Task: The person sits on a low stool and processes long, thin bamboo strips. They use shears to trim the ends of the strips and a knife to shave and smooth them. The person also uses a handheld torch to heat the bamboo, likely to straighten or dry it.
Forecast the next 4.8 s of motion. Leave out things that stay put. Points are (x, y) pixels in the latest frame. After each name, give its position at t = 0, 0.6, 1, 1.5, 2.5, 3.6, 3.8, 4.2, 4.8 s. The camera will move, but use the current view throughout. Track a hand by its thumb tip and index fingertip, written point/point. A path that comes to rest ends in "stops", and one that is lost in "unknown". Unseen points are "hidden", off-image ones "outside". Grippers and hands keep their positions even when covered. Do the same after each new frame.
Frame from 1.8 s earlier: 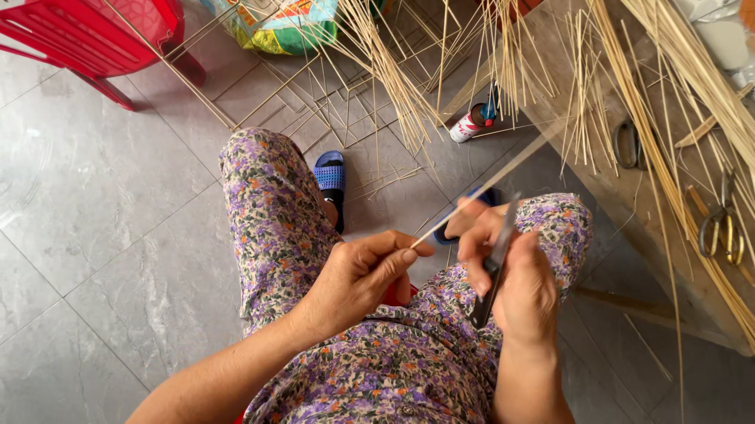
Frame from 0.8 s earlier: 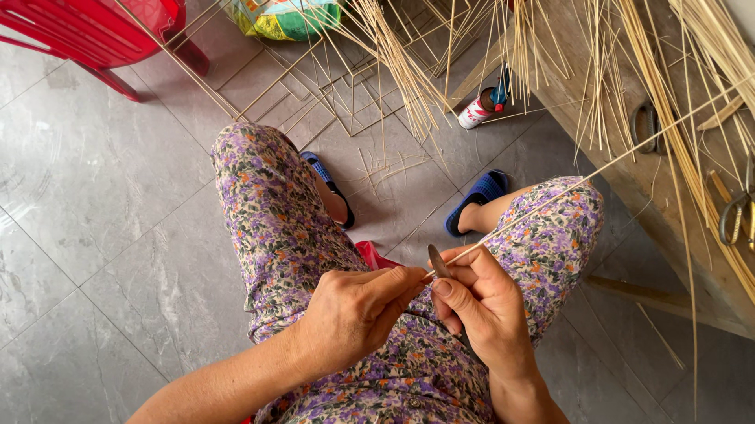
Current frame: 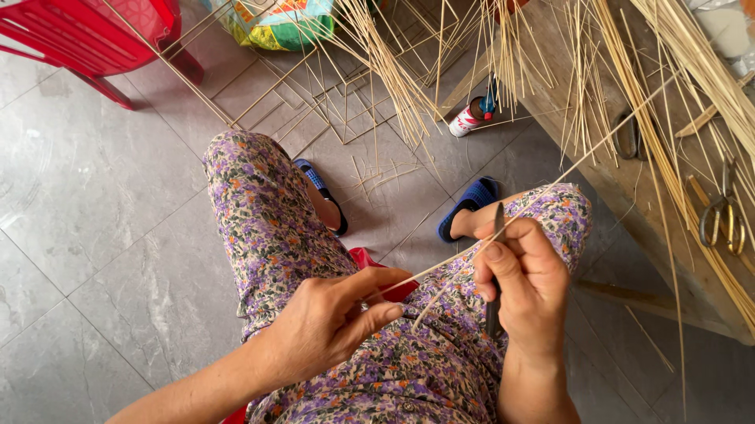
black-handled knife: (495, 271) (469, 252) (496, 249) (526, 255) (624, 224) (465, 224) (470, 209) (514, 167) (563, 101)
long thin bamboo strip: (531, 203) (545, 171) (526, 205) (509, 224) (453, 226) (496, 153) (432, 164) (373, 106) (364, 24)
long thin bamboo strip: hidden hidden hidden hidden hidden hidden (495, 146) (503, 134) (538, 92)
left hand: (397, 306)/(408, 278) (433, 261)/(437, 274) (436, 280)/(422, 297) (410, 304)/(395, 321) (353, 311)/(350, 324) (388, 237)/(393, 244) (387, 210)/(390, 218) (364, 136)/(379, 146) (366, 90)/(372, 93)
right hand: (494, 244)/(485, 241) (457, 250)/(455, 228) (479, 241)/(474, 227) (513, 224)/(506, 214) (634, 189)/(628, 180) (447, 192)/(441, 189) (452, 180)/(445, 172) (502, 135)/(500, 122) (541, 80)/(538, 72)

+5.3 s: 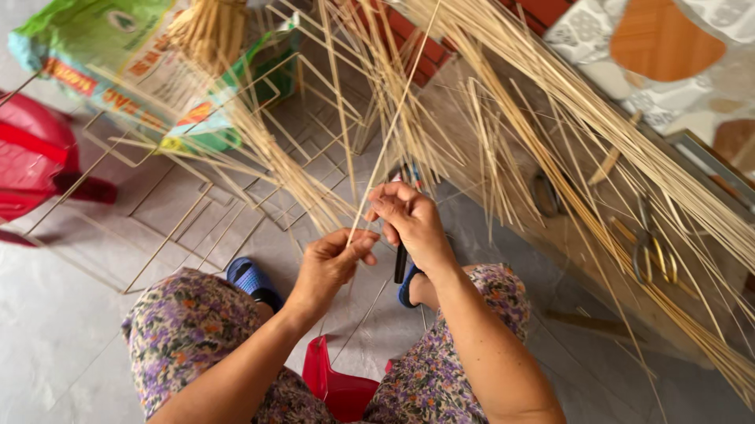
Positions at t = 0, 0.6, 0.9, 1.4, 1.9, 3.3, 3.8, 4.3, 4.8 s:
black-handled knife: (402, 241) (607, 204) (595, 219) stops
long thin bamboo strip: (348, 159) (370, 173) (368, 159) (378, 141) (403, 133) (455, 237) (415, 178) (342, 159) (273, 124)
long thin bamboo strip: (390, 130) (398, 155) (386, 162) hidden hidden (385, 281) (367, 265) hidden hidden
brass-handled shears: (650, 245) (650, 245) (650, 245) (640, 237) (641, 233) (458, 341) (369, 315) (495, 167) (584, 202)
left hand: (366, 238)/(376, 236) (362, 244)/(370, 236) (360, 242)/(366, 237) (359, 238)/(366, 236) (353, 244)/(362, 243) (317, 308)/(326, 302) (364, 277)/(369, 270) (330, 237)/(349, 237) (286, 204)/(292, 190)
right hand: (382, 198)/(376, 195) (593, 189)/(622, 176) (634, 232)/(647, 217) (636, 250)/(643, 249) (639, 245)/(660, 239) (469, 347)/(465, 307) (367, 304)/(379, 271) (494, 180)/(510, 160) (588, 211)/(617, 190)

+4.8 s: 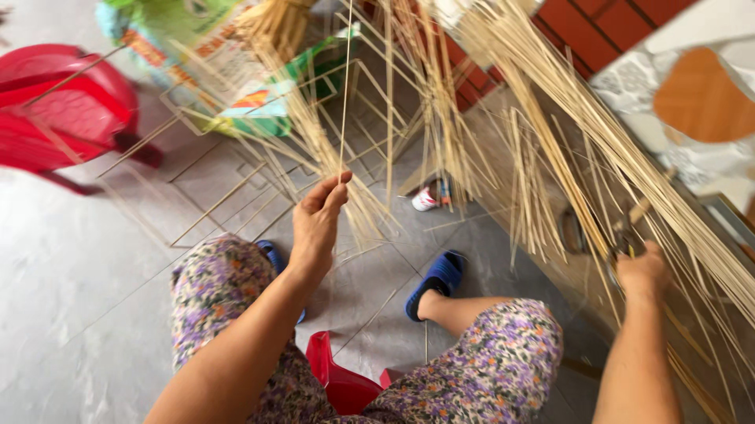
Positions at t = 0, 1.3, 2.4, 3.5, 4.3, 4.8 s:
long thin bamboo strip: (344, 112) (383, 120) (384, 165) hidden hidden hidden
brass-handled shears: (621, 239) hidden (650, 290) stops
blue gas torch on red and white canister: (432, 197) (432, 197) (423, 326) outside (421, 401) (417, 387)
left hand: (341, 188)/(347, 176) (382, 195)/(387, 186) (360, 231)/(366, 221) outside/(423, 400) outside/(417, 357) outside/(411, 352)
right hand: (620, 250)/(652, 234) (436, 204)/(467, 198) (426, 313)/(434, 298) outside/(426, 376) outside/(485, 402) (467, 397)/(451, 415)

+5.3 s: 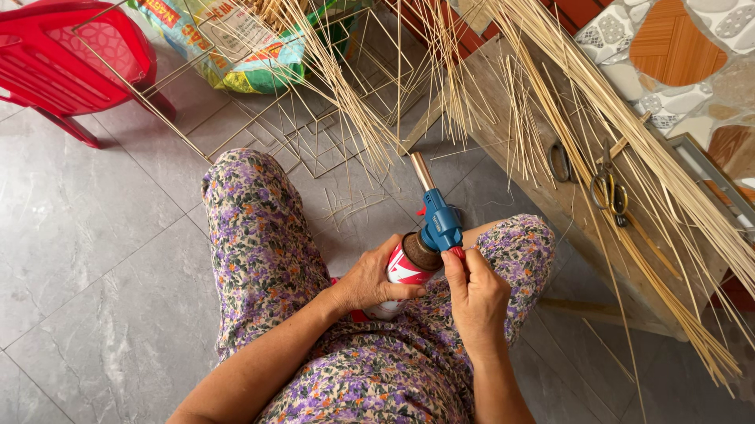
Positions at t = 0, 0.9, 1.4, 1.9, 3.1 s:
blue gas torch on red and white canister: (420, 252) (428, 269) (439, 267) (435, 267) (435, 256)
left hand: (422, 296)/(411, 251) (425, 309)/(426, 261) (423, 309)/(432, 258) (421, 307)/(428, 258) (424, 302)/(426, 256)
right hand: (448, 254)/(456, 271) (432, 270)/(445, 215) (427, 258)/(435, 228) (423, 258)/(433, 224) (462, 265)/(460, 283)

